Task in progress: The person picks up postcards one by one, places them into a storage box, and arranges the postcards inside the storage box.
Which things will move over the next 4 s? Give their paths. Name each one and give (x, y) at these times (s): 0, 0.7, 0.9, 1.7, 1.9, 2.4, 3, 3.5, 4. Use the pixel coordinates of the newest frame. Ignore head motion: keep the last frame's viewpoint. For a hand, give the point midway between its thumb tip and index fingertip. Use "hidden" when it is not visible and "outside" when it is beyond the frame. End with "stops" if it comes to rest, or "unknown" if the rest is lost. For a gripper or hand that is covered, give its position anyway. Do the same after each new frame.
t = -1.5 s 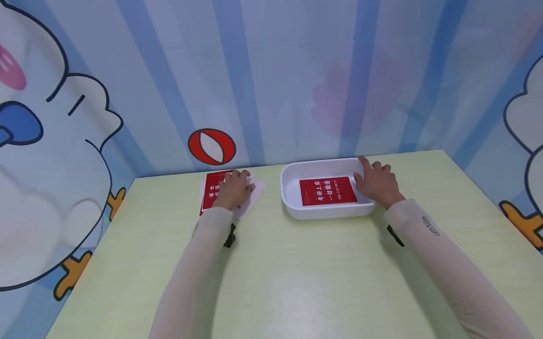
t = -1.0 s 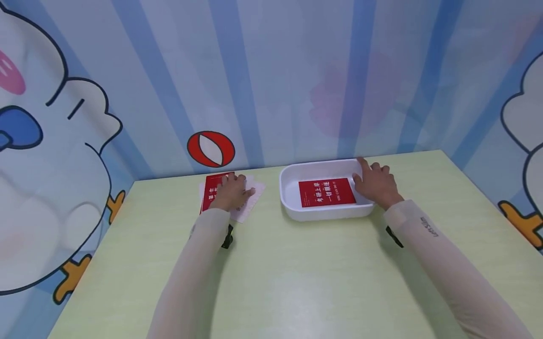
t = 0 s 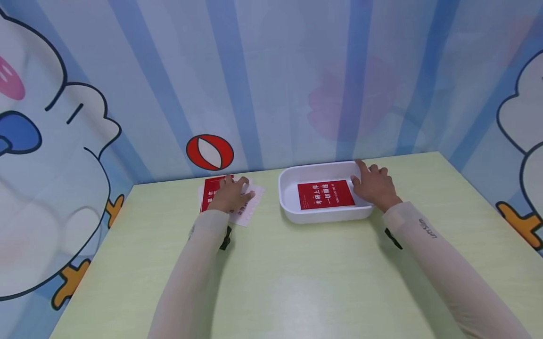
pale pink postcard with large red characters: (248, 202) (247, 206) (248, 206) (250, 209) (250, 209) (251, 206) (256, 203) (258, 205) (267, 200)

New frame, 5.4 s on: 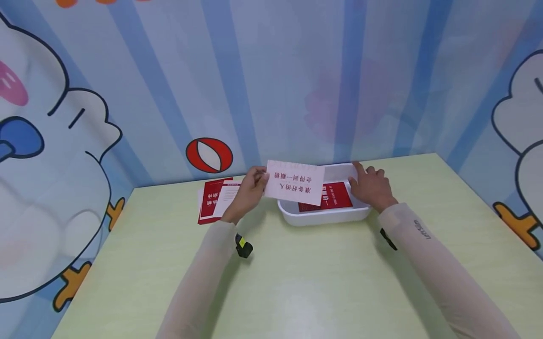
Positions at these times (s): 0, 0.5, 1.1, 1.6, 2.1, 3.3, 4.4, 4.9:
pale pink postcard with large red characters: (294, 183) (303, 180) (308, 181) (317, 185) (320, 187) (324, 191) stops
left hand: (268, 173) (276, 172) (283, 169) (293, 171) (297, 173) (298, 181) (295, 188) (297, 188)

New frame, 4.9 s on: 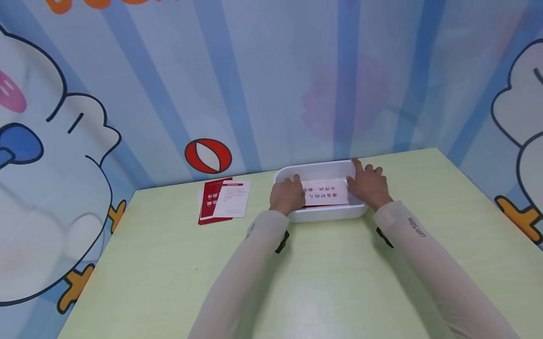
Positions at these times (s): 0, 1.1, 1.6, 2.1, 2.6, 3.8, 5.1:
left hand: (296, 187) (299, 183) (297, 176) (285, 170) (271, 165) (248, 178) (241, 187)

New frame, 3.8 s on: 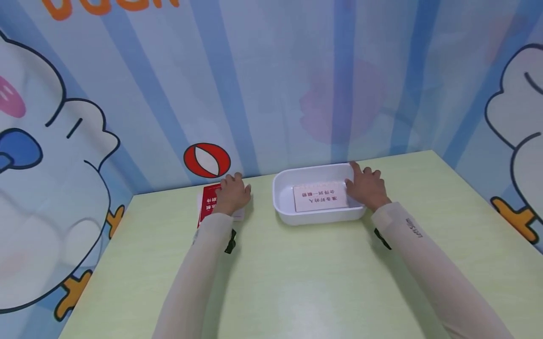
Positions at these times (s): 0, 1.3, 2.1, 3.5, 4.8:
white postcard with red header and small print: (238, 209) (241, 204) (243, 207) (256, 213) (259, 208)
left hand: (247, 182) (240, 191) (241, 194) (245, 195) (244, 189)

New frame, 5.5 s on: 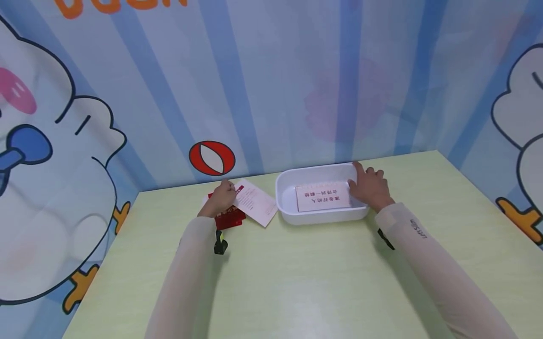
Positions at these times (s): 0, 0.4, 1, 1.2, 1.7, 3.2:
white postcard with red header and small print: (255, 202) (248, 198) (243, 184) (246, 177) (267, 179) hidden
left hand: (236, 187) (228, 183) (224, 173) (227, 170) (244, 170) unknown

